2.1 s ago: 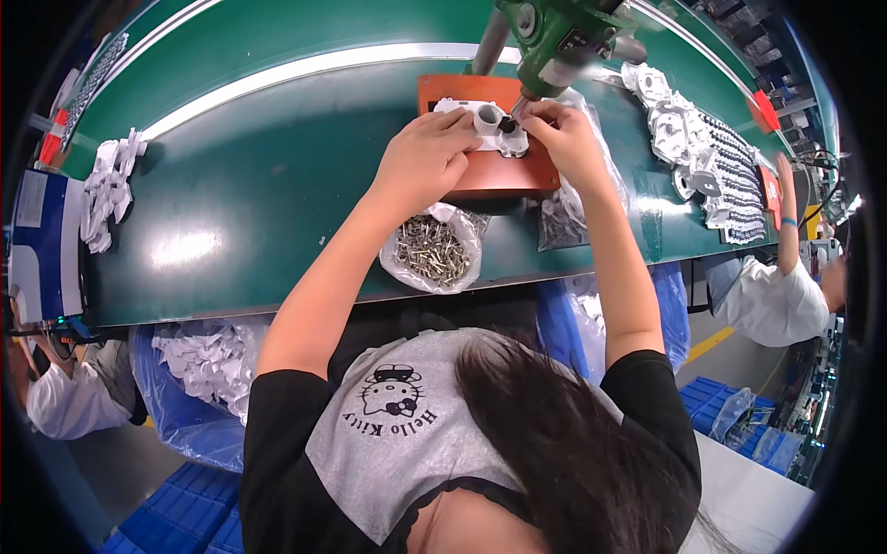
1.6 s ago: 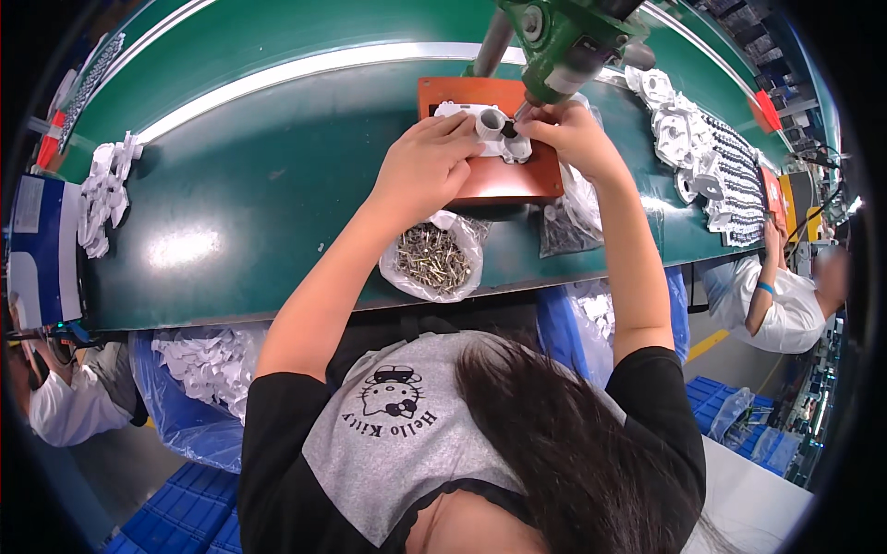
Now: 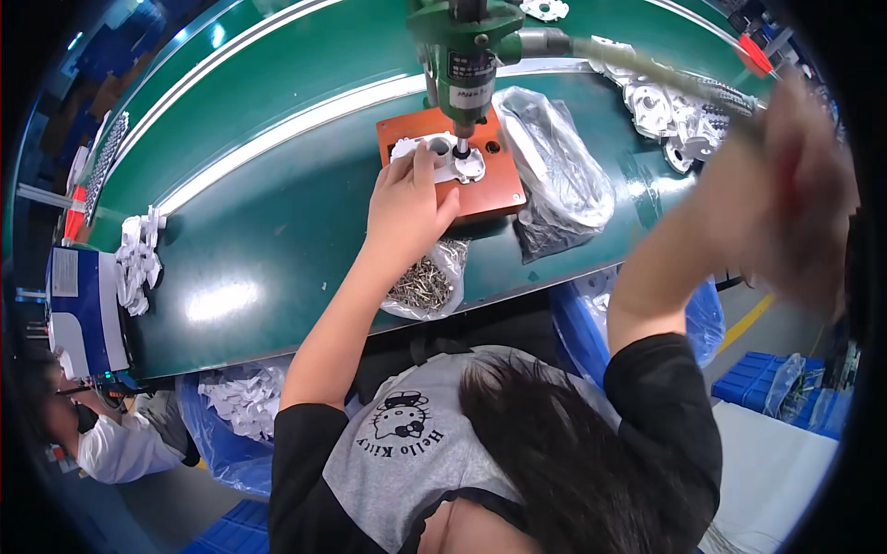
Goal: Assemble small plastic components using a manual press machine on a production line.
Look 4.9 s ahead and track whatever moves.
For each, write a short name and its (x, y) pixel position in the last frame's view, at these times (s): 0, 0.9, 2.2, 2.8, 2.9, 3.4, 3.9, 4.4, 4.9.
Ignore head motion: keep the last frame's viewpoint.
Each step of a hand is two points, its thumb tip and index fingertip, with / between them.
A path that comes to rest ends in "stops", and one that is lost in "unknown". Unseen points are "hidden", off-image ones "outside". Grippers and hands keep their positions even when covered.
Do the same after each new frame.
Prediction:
white plastic assembly with black insert: (441, 157) (511, 117) (510, 1) stops
pile of white plastic housings: (137, 259) (137, 259) (218, 181) (255, 215) (264, 216) (278, 227) stops
white plastic housing with tube: hidden hidden hidden hidden (303, 117) (303, 117) (302, 126) (331, 114) (328, 146)
white plastic housing with tube: hidden hidden hidden (313, 133) (361, 138) stops
white plastic housing with tube: hidden hidden hidden (264, 183) (352, 204) stops
left hand: (519, 215)/(508, 168) (465, 114)/(457, 89) (196, 152)/(196, 161) (254, 180)/(231, 168) (217, 186)/(193, 179) (242, 218)/(236, 210) (298, 125)/(283, 114) (310, 114)/(300, 107) (285, 129)/(295, 133)

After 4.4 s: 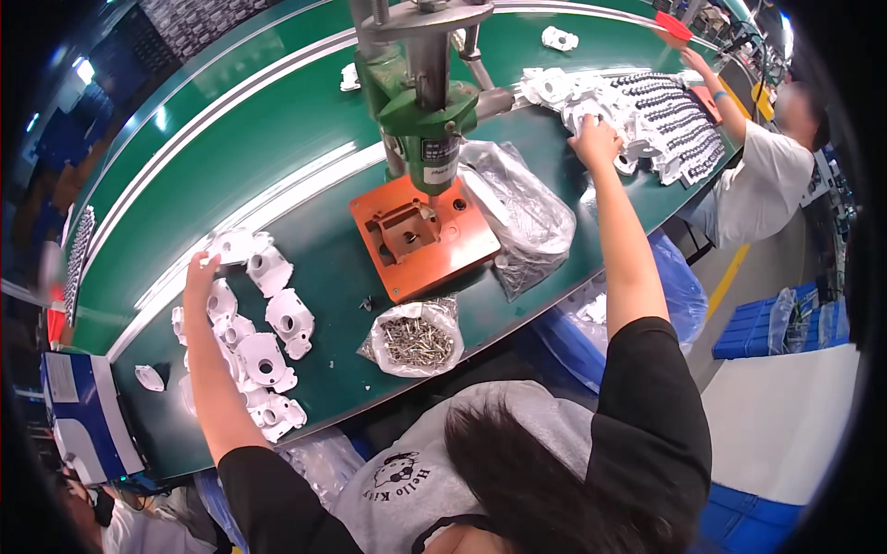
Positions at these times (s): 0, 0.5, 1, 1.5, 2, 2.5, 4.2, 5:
white plastic housing with tube: (231, 249) (250, 277) (374, 338) (363, 330) (364, 331) (362, 270) (413, 222) (415, 225)
white plastic cover plate: (593, 122) (602, 121) (400, 321) (398, 314) (390, 317) (404, 273) (420, 229) (421, 231)
small black insert: hidden hidden hidden hidden hidden hidden (498, 148) (438, 207)
left hand: (213, 256)/(202, 253) (206, 276)/(216, 277) (317, 296)/(354, 305) (307, 291)/(343, 302) (301, 298)/(340, 305) (335, 337)/(337, 294) (416, 251)/(418, 233) (432, 258)/(420, 246)
right hand: (569, 138)/(587, 117) (581, 130)/(609, 117) (432, 346)/(408, 305) (427, 342)/(407, 306) (425, 340)/(402, 311) (405, 335)/(411, 233) (504, 148)/(507, 146) (441, 201)/(438, 189)

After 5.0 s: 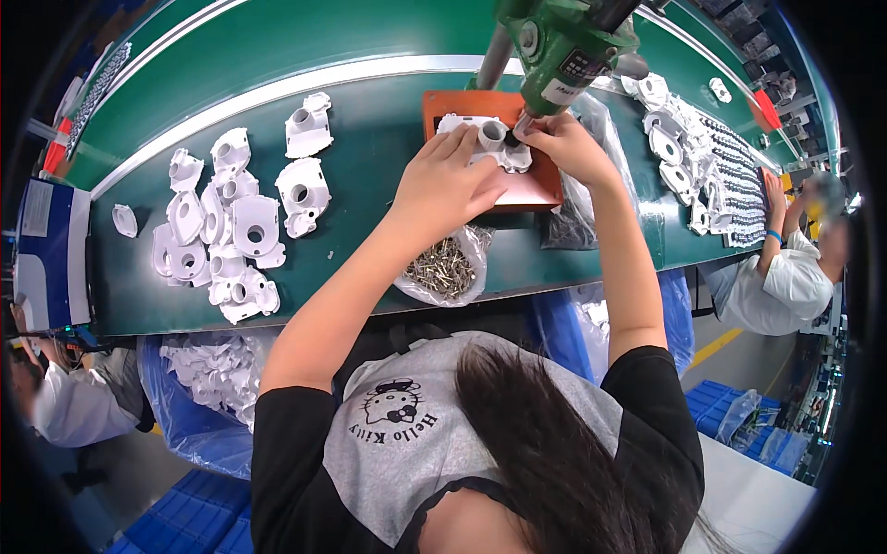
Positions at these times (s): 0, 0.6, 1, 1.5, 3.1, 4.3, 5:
white plastic housing with tube: (486, 143) (463, 156) (465, 155) (467, 154) (463, 147) (520, 129) (519, 124)
white plastic cover plate: (492, 151) (468, 163) (469, 163) (472, 162) (468, 154) (524, 139) (520, 133)
left hand: (492, 183)/(484, 165) (463, 164)/(477, 159) (459, 164)/(487, 156) (459, 165)/(484, 154) (464, 171)/(485, 155) (482, 205)/(485, 157) (453, 134)/(437, 115)
right hand: (519, 134)/(518, 122) (503, 192)/(506, 185) (433, 251)/(420, 236) (443, 246)/(440, 232) (506, 212)/(503, 210) (697, 317)/(682, 317) (667, 66)/(659, 43)

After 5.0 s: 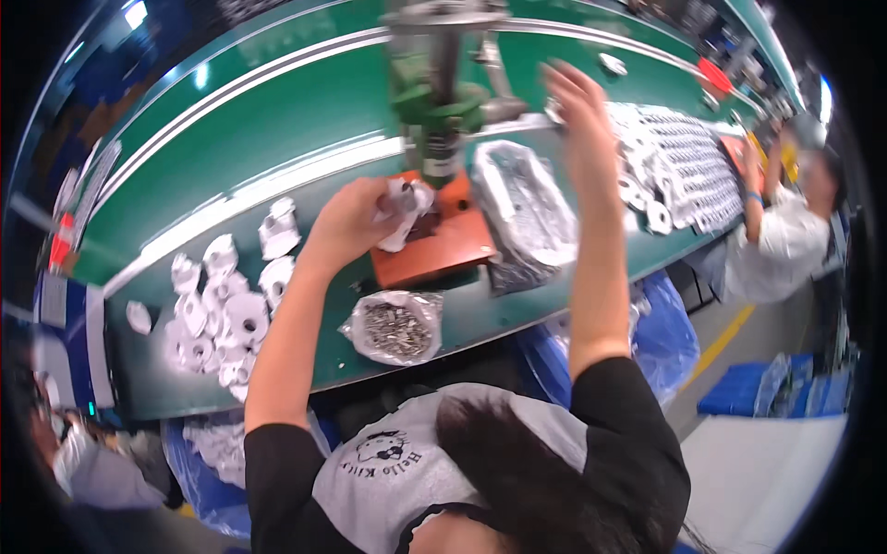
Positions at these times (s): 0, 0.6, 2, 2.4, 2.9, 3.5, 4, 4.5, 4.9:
white plastic housing with tube: (402, 208) (342, 130) stops
white plastic cover plate: (405, 215) (348, 119) stops
white plastic housing with tube: (280, 229) (279, 227) (344, 301) (332, 250) (409, 218) (418, 214) (417, 215) stops
white plastic cover plate: hidden (622, 185) (372, 286) (365, 255) (418, 223) (426, 220) stops
small black insert: hidden hidden hidden hidden hidden hidden (513, 193) (448, 204) (438, 209)
left hand: (389, 216)/(374, 203) (292, 204)/(265, 184) (349, 313)/(337, 276) (352, 314)/(323, 276) (397, 243)/(400, 232) (425, 239)/(423, 223) (441, 258)/(430, 227) (437, 253)/(426, 225) (420, 235)/(424, 225)
right hand: (555, 90)/(549, 69) (633, 182)/(629, 194) (378, 330)/(360, 267) (370, 303)/(367, 224) (536, 205)/(531, 193) (515, 235)/(505, 223) (517, 191)/(522, 186) (448, 202)/(458, 189) (428, 295)/(427, 285)

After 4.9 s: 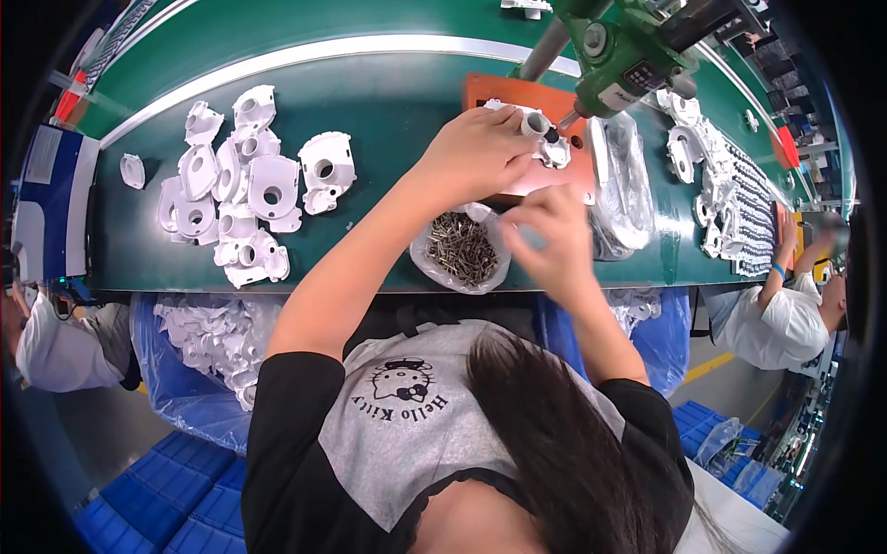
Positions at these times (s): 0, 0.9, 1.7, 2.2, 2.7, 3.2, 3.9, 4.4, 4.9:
white plastic housing with tube: (529, 130) (531, 134) (530, 135) (531, 135) (537, 134) (538, 128) (528, 120) (497, 117) (558, 124)
white plastic cover plate: (535, 140) (537, 144) (536, 145) (537, 144) (544, 144) (544, 137) (534, 129) (503, 125) (562, 133)
small metal pin: hidden hidden hidden (466, 243) (563, 130) (565, 130) (564, 131) hidden hidden
right hand: (512, 223)/(515, 211) (479, 248)/(476, 235) (469, 247)/(468, 235) (473, 244)/(475, 235) (573, 134)/(569, 135) (570, 125)/(563, 126) (563, 132)/(566, 121) outside (800, 295)/(784, 281)

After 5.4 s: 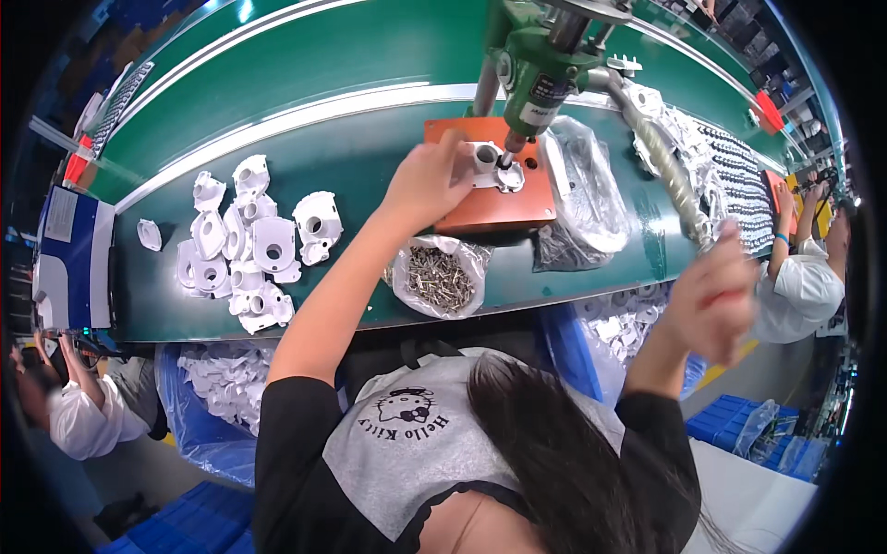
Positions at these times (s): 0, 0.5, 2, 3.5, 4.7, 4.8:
white plastic housing with tube: (485, 163) (465, 153) (445, 37) stops
white plastic cover plate: (489, 170) (465, 160) (445, 37) stops
white plastic housing with tube: (317, 226) hidden (430, 238) (472, 162) (483, 164) (483, 164)
white plastic cover plate: hidden hidden (445, 225) (483, 172) stops
left hand: (470, 177)/(468, 148) (442, 147)/(435, 132) (431, 265)/(415, 244) (455, 184)/(467, 172) (489, 201)/(485, 184) (493, 208)/(484, 186)
right hand: (744, 318)/(722, 293) (634, 31)/(616, 22) (481, 244)/(451, 215) (591, 209)/(584, 195) (586, 191)/(578, 180) (563, 170)/(559, 159)

